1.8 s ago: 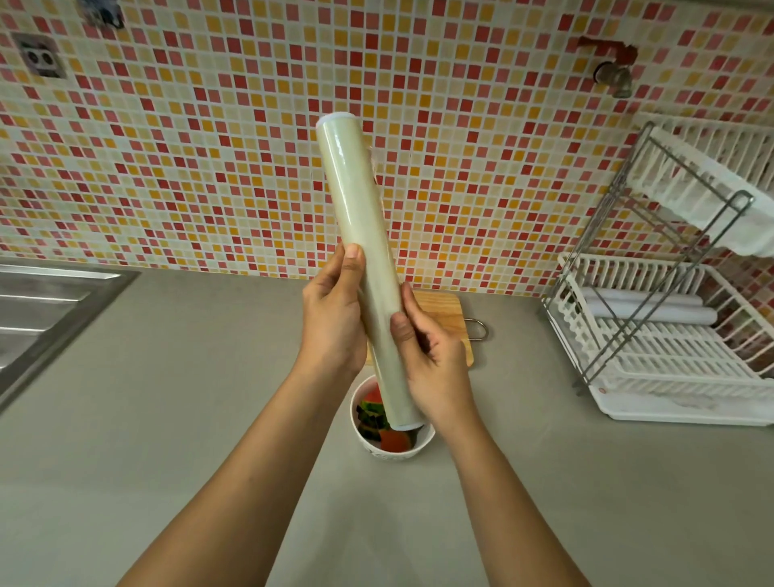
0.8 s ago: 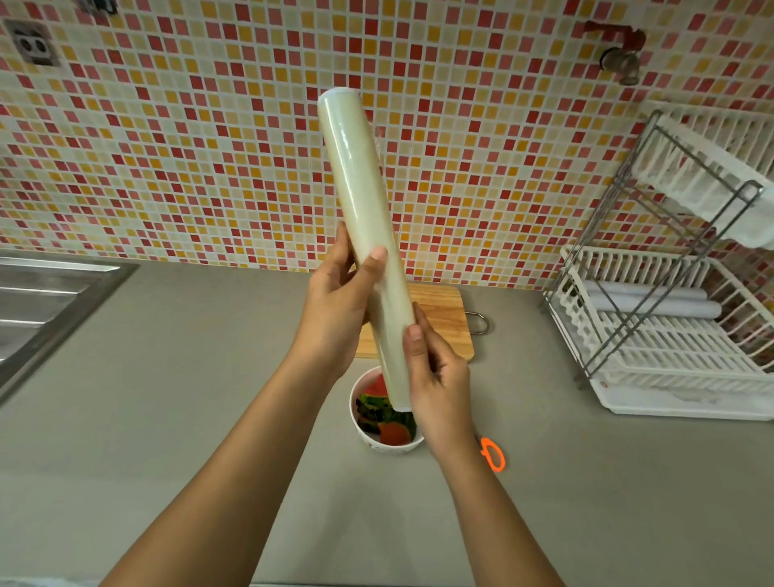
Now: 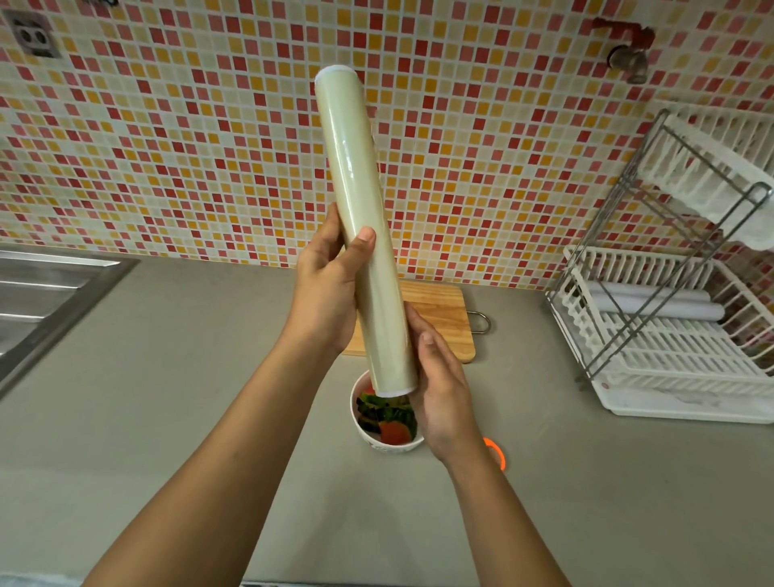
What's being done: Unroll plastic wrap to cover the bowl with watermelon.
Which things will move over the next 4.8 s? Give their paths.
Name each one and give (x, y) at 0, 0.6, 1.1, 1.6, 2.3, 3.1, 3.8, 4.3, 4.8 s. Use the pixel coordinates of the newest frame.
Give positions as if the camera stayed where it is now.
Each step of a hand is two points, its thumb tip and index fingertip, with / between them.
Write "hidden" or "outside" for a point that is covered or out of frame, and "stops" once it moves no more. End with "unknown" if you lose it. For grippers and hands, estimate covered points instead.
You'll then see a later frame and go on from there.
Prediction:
roll of plastic wrap: (366, 231) (353, 212) (346, 202) (340, 200) (351, 202) (345, 227) (340, 221) (348, 224) (373, 242)
left hand: (369, 231)/(359, 202) (361, 220)/(341, 189) (353, 213)/(333, 180) (348, 214)/(328, 181) (362, 221)/(328, 182) (353, 237)/(326, 204) (352, 241)/(321, 206) (359, 239)/(325, 201) (379, 247)/(353, 206)
right hand: (410, 330)/(398, 301) (396, 336)/(401, 297) (393, 342)/(403, 318) (411, 338)/(400, 332) (404, 345)/(402, 344) (410, 348)/(401, 342) (414, 348)/(408, 352) (433, 342)/(426, 354) (413, 348)/(408, 355)

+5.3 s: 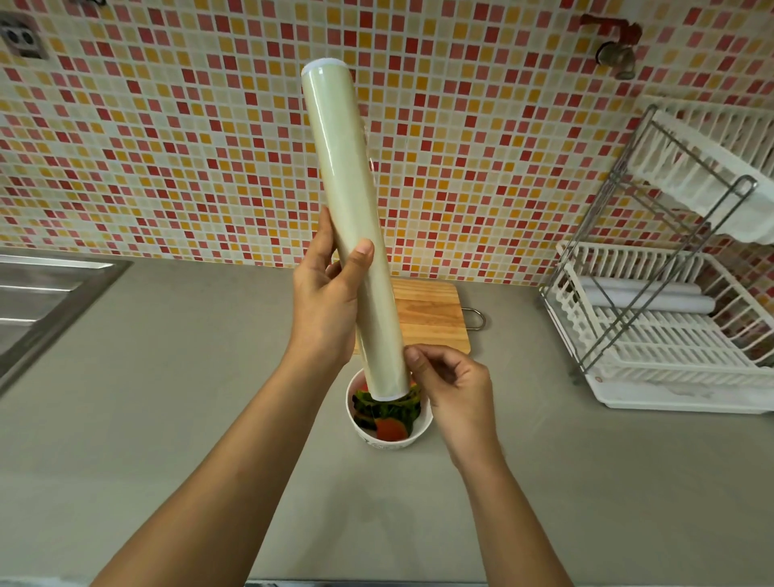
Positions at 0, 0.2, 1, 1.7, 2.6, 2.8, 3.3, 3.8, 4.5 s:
roll of plastic wrap: (358, 230) (360, 228) (370, 235) (366, 221) (378, 245) (382, 253) (399, 273) (399, 280) (391, 283)
left hand: (366, 245)/(335, 206) (369, 244)/(342, 204) (374, 247)/(356, 212) (373, 233)/(359, 207) (372, 257)/(369, 229) (375, 263)/(372, 233) (390, 283)/(386, 250) (390, 283)/(381, 254) (384, 288)/(375, 257)
right hand: (408, 353)/(403, 350) (409, 345)/(402, 354) (406, 362)/(407, 351) (401, 345)/(408, 332) (402, 311)/(409, 296) (415, 309)/(414, 310) (430, 289)/(430, 287) (415, 245)/(424, 236) (418, 262)/(417, 263)

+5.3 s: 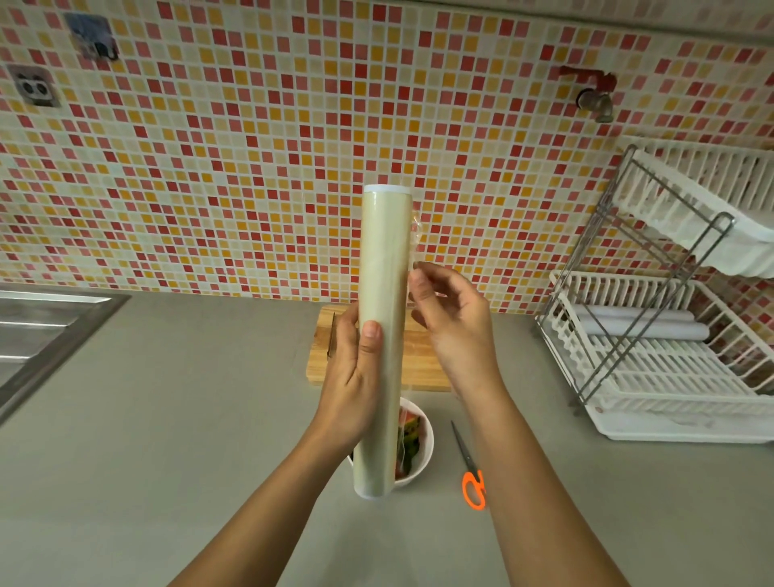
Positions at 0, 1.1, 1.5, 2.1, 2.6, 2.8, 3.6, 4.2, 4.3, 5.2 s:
roll of plastic wrap: (380, 340) (382, 365) (378, 390) (368, 414) (363, 418) (358, 419) (343, 434) (343, 434) (344, 433) (322, 444)
left hand: (373, 321)/(377, 298) (388, 333)/(383, 335) (378, 365)/(380, 371) (367, 381)/(369, 397) (381, 393)/(357, 394) (373, 396)/(350, 390) (349, 404)/(341, 405) (350, 402)/(342, 405) (350, 403)/(342, 405) (329, 415)/(321, 425)
right hand: (412, 271)/(412, 268) (410, 334)/(395, 351) (427, 361)/(417, 375) (446, 386)/(433, 399) (438, 394)/(425, 406) (435, 398)/(423, 415) (424, 407)/(425, 395) (439, 404)/(417, 396) (437, 405)/(412, 401) (431, 417)/(413, 429)

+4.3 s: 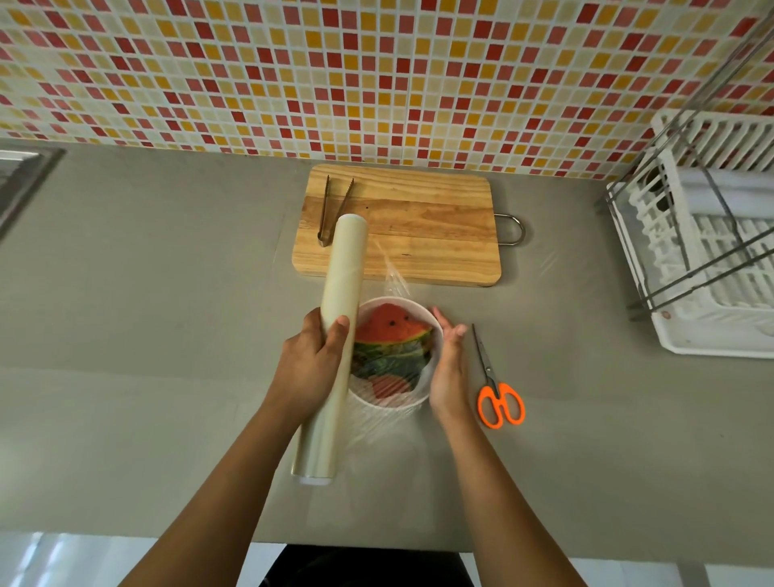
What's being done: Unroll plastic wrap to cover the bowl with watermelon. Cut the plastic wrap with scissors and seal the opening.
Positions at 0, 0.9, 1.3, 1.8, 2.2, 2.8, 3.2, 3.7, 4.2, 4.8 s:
roll of plastic wrap: (334, 347) (309, 357) (314, 352) (342, 331) (340, 332) (338, 330) (342, 322) (338, 318) stops
white bowl of watermelon: (393, 352) (389, 352) (389, 353) (417, 331) (417, 330) (417, 331) (418, 326) stops
left hand: (340, 314)/(332, 309) (313, 325)/(307, 332) (325, 343)/(316, 338) (359, 335)/(341, 326) (354, 354)/(335, 352) (347, 396)/(334, 382) (336, 376)/(325, 380) (333, 374)/(320, 377) stops
right hand: (457, 321)/(425, 305) (447, 324)/(424, 336) (448, 323)/(426, 336) (472, 305)/(450, 316) (472, 306)/(450, 314) (474, 305)/(453, 315) (475, 301)/(454, 313) (474, 296)/(453, 306) (497, 342)/(495, 331) (500, 395)/(509, 377)

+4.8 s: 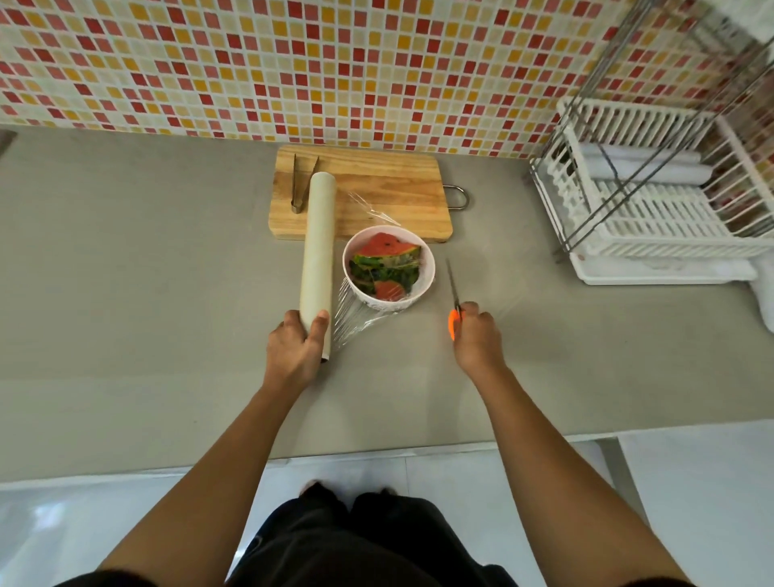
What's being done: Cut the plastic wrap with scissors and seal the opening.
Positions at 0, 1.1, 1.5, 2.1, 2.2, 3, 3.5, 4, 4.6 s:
orange-handled scissors: (456, 307) (304, 454) (291, 426) (291, 380) (288, 371) (290, 310) (292, 292) (288, 271) (283, 257)
left hand: (319, 310)/(305, 320) (315, 307)/(308, 325) (314, 307)/(309, 326) (308, 304)/(308, 325) (299, 304)/(306, 327) (295, 311)/(308, 334) (287, 315)/(299, 341) (274, 314)/(283, 342) (276, 264)/(290, 279)
right hand: (460, 321)/(466, 309) (321, 407)/(331, 430) (312, 392)/(320, 416) (317, 373)/(323, 382) (320, 366)/(326, 377) (326, 321)/(330, 327) (325, 307)/(328, 315) (317, 289)/(313, 303) (310, 284)/(307, 289)

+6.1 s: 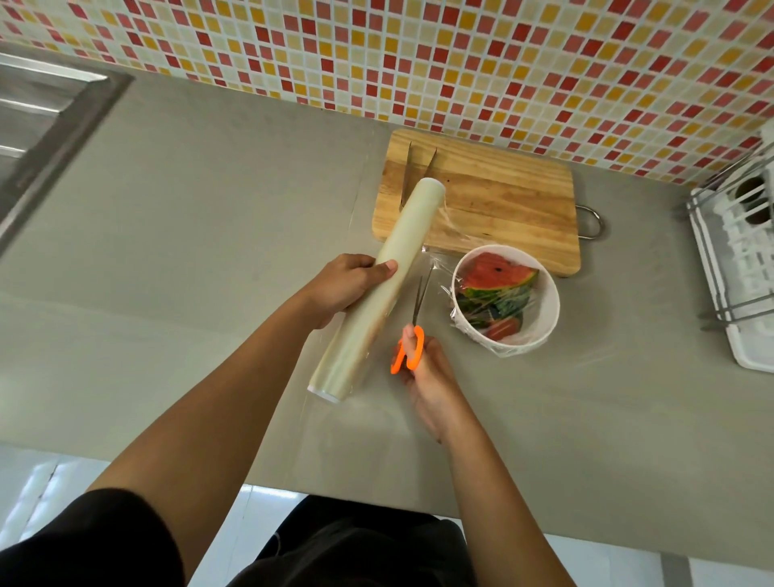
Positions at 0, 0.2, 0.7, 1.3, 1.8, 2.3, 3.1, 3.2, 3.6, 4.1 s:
roll of plastic wrap: (380, 288) (373, 286) (361, 286) (334, 283) (295, 296) (287, 313) (281, 319) stops
orange-handled scissors: (414, 327) (414, 286) (415, 258) (405, 232) (384, 272) (356, 326) (339, 331) stops
left hand: (395, 263)/(391, 282) (389, 261)/(386, 279) (380, 264)/(376, 277) (350, 264)/(352, 272) (303, 271)/(314, 286) (294, 283)/(302, 300) (275, 283)/(281, 290) (271, 283)/(278, 295) (252, 281)/(259, 303) (422, 290)/(439, 313)
right hand: (398, 321)/(402, 345) (399, 279)/(394, 303) (406, 253)/(398, 283) (395, 228)/(382, 253) (367, 283)/(383, 287) (350, 338)/(363, 332) (338, 352)/(344, 333) (335, 352)/(341, 331) (344, 341)/(353, 319) (577, 260)/(552, 269)

